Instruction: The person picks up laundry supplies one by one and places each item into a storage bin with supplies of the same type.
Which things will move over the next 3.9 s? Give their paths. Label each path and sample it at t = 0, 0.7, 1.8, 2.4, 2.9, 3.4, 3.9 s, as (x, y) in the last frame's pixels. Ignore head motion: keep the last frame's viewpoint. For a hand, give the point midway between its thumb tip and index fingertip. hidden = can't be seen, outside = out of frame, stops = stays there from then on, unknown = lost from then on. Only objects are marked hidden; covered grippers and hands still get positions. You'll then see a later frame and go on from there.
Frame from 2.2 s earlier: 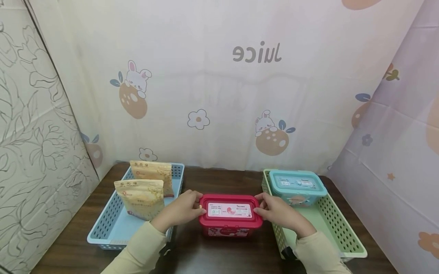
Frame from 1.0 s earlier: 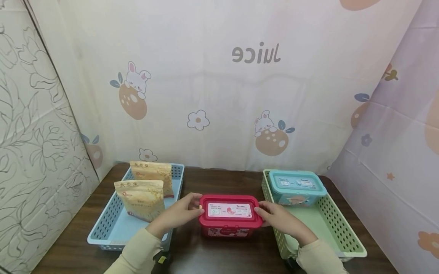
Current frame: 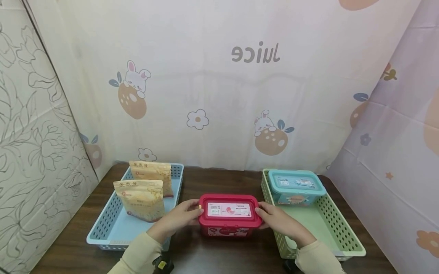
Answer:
red laundry pod box: (229, 214) (229, 214) (230, 204) (232, 197) (233, 196) (243, 195) (261, 195)
left hand: (208, 207) (209, 206) (207, 193) (206, 186) (207, 185) (217, 185) (235, 185)
right hand: (261, 209) (263, 209) (267, 197) (271, 190) (272, 189) (283, 189) (301, 190)

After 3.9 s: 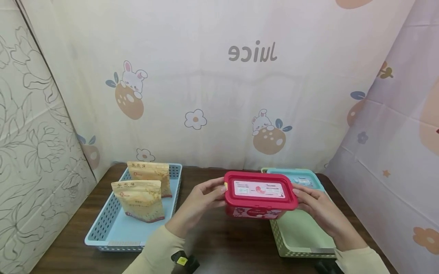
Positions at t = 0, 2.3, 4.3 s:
red laundry pod box: (259, 194) (314, 209) (310, 212)
left hand: (233, 185) (292, 202) (289, 206)
right hand: (299, 188) (355, 204) unknown

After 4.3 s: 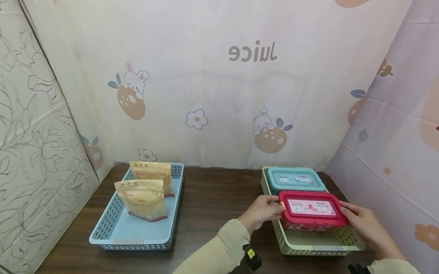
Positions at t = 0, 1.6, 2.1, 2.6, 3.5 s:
left hand: (291, 204) (288, 200) (288, 200) (290, 200) (278, 192)

